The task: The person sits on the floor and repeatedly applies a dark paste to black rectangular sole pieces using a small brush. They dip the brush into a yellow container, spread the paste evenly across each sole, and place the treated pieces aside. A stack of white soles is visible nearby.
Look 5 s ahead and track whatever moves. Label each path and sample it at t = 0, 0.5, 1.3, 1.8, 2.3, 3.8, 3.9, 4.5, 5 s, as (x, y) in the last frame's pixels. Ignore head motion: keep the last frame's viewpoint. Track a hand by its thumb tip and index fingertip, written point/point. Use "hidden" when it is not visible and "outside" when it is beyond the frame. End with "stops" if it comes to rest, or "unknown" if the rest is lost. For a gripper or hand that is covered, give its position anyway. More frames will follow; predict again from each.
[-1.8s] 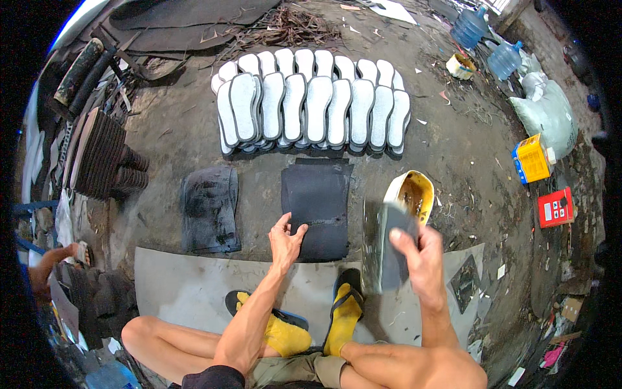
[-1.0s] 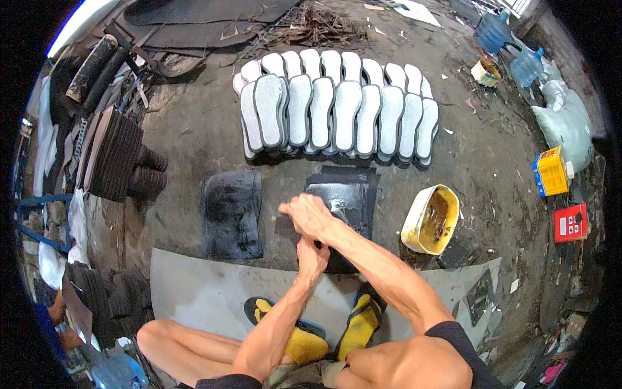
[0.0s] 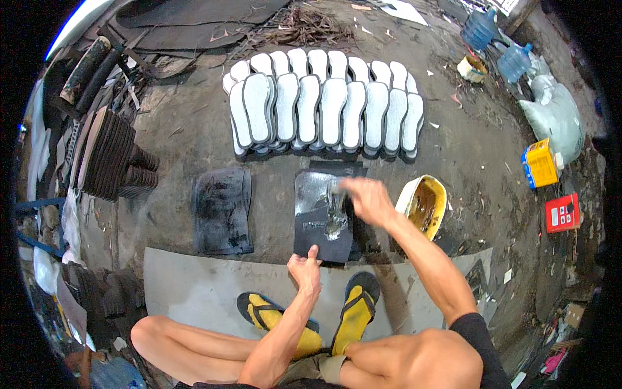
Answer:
flat dark glue scraper: (338, 189) (339, 221) (308, 198) (314, 241) (419, 232) (426, 204) (434, 204) (394, 152) (347, 207)
black rectangular rubber sheet: (324, 216) (326, 214) (330, 204) (333, 206) (335, 201) (222, 210) stops
left hand: (315, 245)/(311, 251) (314, 241)/(310, 250) (320, 238)/(312, 236) (295, 245)/(294, 238) (322, 230)/(307, 219) (317, 231)/(291, 217) (317, 231)/(291, 216) (313, 233)/(292, 220) (315, 230)/(303, 215)
right hand: (352, 205)/(341, 197) (360, 222)/(347, 213) (325, 208)/(314, 202) (333, 241)/(320, 234) (423, 242)/(422, 224) (436, 195)/(438, 191) (442, 193)/(442, 191) (411, 147)/(404, 135) (356, 197)/(358, 187)

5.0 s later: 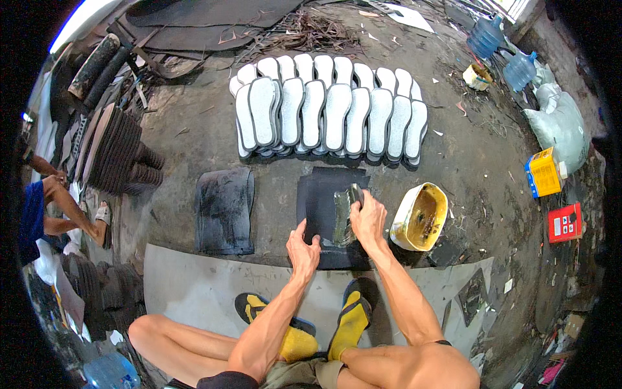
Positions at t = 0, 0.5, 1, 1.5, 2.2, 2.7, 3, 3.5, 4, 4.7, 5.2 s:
flat dark glue scraper: (348, 212) (324, 186) (337, 192) (331, 186) (296, 221) (313, 253) (403, 207) (383, 221) (350, 237) (416, 208) (389, 277)
black rectangular rubber sheet: (330, 219) (329, 219) (328, 223) (327, 213) (331, 212) (341, 208) (340, 209) (321, 195) (303, 191) (225, 210) (225, 210)
left hand: (316, 234)/(304, 219) (315, 237)/(301, 231) (315, 255)/(309, 248) (310, 242)/(305, 234) (320, 247)/(314, 249) (292, 255)/(287, 251) (323, 236)/(302, 224) (296, 217)/(291, 206) (278, 218)/(274, 204) (302, 241)/(281, 227) (315, 236)/(293, 214)
right hand: (357, 202)/(360, 192) (339, 192)/(328, 177) (352, 192)/(335, 183) (347, 182)/(335, 174) (308, 230)/(295, 225) (326, 254)/(317, 248) (408, 221)/(410, 201) (396, 234)/(388, 212) (362, 250)/(358, 232) (424, 206)/(430, 196) (396, 265)/(395, 257)

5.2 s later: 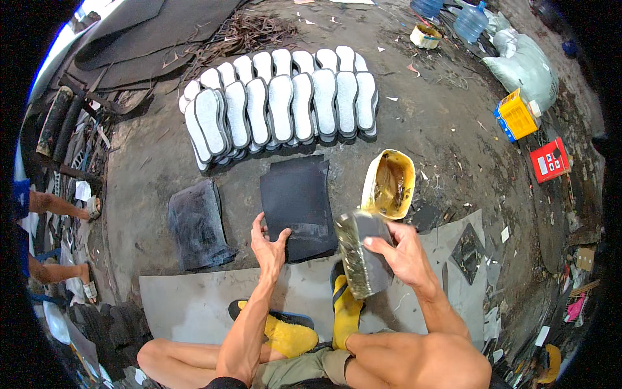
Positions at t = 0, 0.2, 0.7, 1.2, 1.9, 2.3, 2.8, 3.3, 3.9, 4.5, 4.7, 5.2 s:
flat dark glue scraper: (363, 254) (359, 138) (311, 203) (291, 188) (305, 216) (300, 188) (304, 191) (300, 196) (266, 213) (354, 183) (391, 206) (309, 232)
black rectangular rubber sheet: (297, 210) (297, 210) (293, 211) (290, 211) (294, 215) (294, 214) (294, 214) (295, 201) (299, 196) (301, 198) (302, 197) (294, 192)
left hand: (288, 230)/(262, 213) (291, 229)/(267, 217) (289, 229)/(278, 221) (287, 225)/(276, 222) (297, 251)/(289, 257) (296, 252)/(289, 257) (297, 250)/(290, 255) (298, 235)/(278, 231) (291, 236)/(288, 233) (295, 229)/(272, 220) (298, 228)/(282, 220) (275, 216)/(268, 208)
right hand: (367, 240)/(366, 233) (366, 131)/(363, 118) (321, 192)/(321, 182) (306, 191)/(293, 181) (324, 212)/(308, 209) (313, 186)/(297, 182) (317, 193)/(305, 183) (317, 198)/(304, 193) (282, 207)/(268, 204) (365, 199)/(360, 179) (395, 213)/(392, 194) (326, 239)/(310, 229)

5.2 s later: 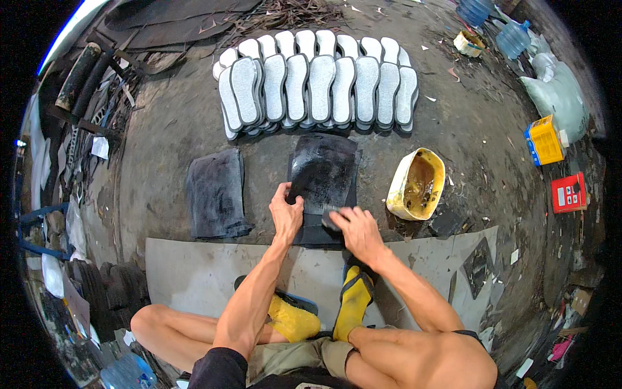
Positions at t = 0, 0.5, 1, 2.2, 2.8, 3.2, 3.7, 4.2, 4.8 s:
flat dark glue scraper: (331, 217) (408, 204) (417, 181) (282, 172) (294, 213) (334, 180) (338, 193) (340, 217) (320, 172)
black rectangular rubber sheet: (322, 174) (220, 189) (217, 195) stops
black rectangular rubber sheet: hidden (323, 196) (323, 196) (324, 195) (323, 197) (320, 199) (324, 190) (327, 186) (333, 178)
left hand: (299, 196)/(292, 187) (205, 216)/(197, 206) (314, 219)/(286, 204) (313, 218)/(302, 202) (319, 235)/(308, 225) (310, 233)/(301, 224) (312, 221)/(301, 212) (307, 218)/(300, 211) (319, 220)/(312, 215)
right hand: (348, 227)/(333, 215) (413, 205)/(416, 189) (423, 173)/(429, 166) (300, 176)/(289, 166) (312, 200)/(295, 200) (348, 184)/(333, 175) (360, 199)/(345, 189) (360, 222)/(347, 215) (335, 169)/(322, 161)

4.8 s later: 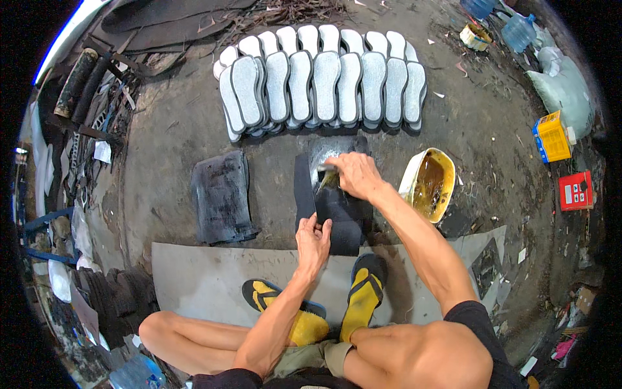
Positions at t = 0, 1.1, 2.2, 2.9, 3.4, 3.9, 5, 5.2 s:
flat dark glue scraper: (327, 173) (323, 207) (337, 233) (437, 193) (435, 182) (413, 244) (409, 122) (361, 150)
black rectangular rubber sheet: (340, 181) (342, 184) (325, 175) (223, 197) stops
left hand: (326, 222)/(319, 217) (277, 222)/(280, 215) (303, 185)/(295, 177) (203, 216)/(194, 210) (327, 219)/(296, 204) (327, 219)/(308, 204) (334, 224)/(319, 219) (328, 233)/(314, 228)
right hand: (342, 170)/(329, 162) (337, 209)/(323, 198) (350, 233)/(334, 224) (441, 193)/(448, 181) (439, 173)/(444, 164) (430, 227)/(428, 224) (422, 119)/(416, 105) (364, 146)/(364, 130)

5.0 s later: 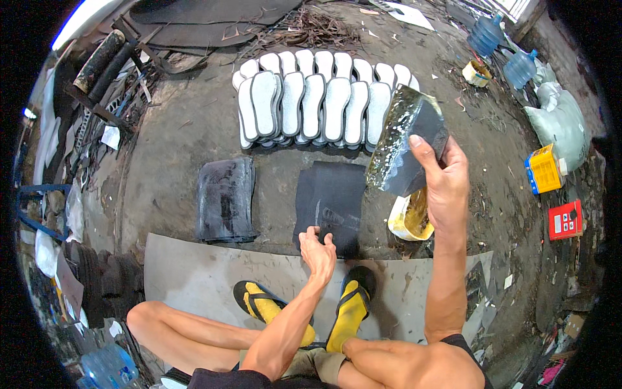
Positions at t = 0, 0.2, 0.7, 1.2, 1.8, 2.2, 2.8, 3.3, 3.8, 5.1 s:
flat dark glue scraper: (406, 141) (363, 165) (344, 204) (303, 203) (313, 193) (339, 197) (346, 228) (328, 176) (348, 214) (371, 200)
left hand: (329, 236)/(316, 230) (322, 244)/(310, 239) (323, 243)/(312, 235) (323, 241)/(310, 234) (322, 241)/(308, 233) (322, 232)/(312, 224) (320, 238)/(310, 229) (319, 230)/(312, 229) (306, 235)/(302, 232) (309, 214)/(303, 213)
right hand: (417, 138)/(413, 128) (366, 161)/(367, 148) (351, 194)/(356, 182) (317, 201)/(301, 201) (334, 192)/(321, 188) (356, 200)/(345, 191) (363, 233)/(353, 223) (341, 178)/(327, 173) (354, 218)/(353, 202) (376, 207)/(371, 192)

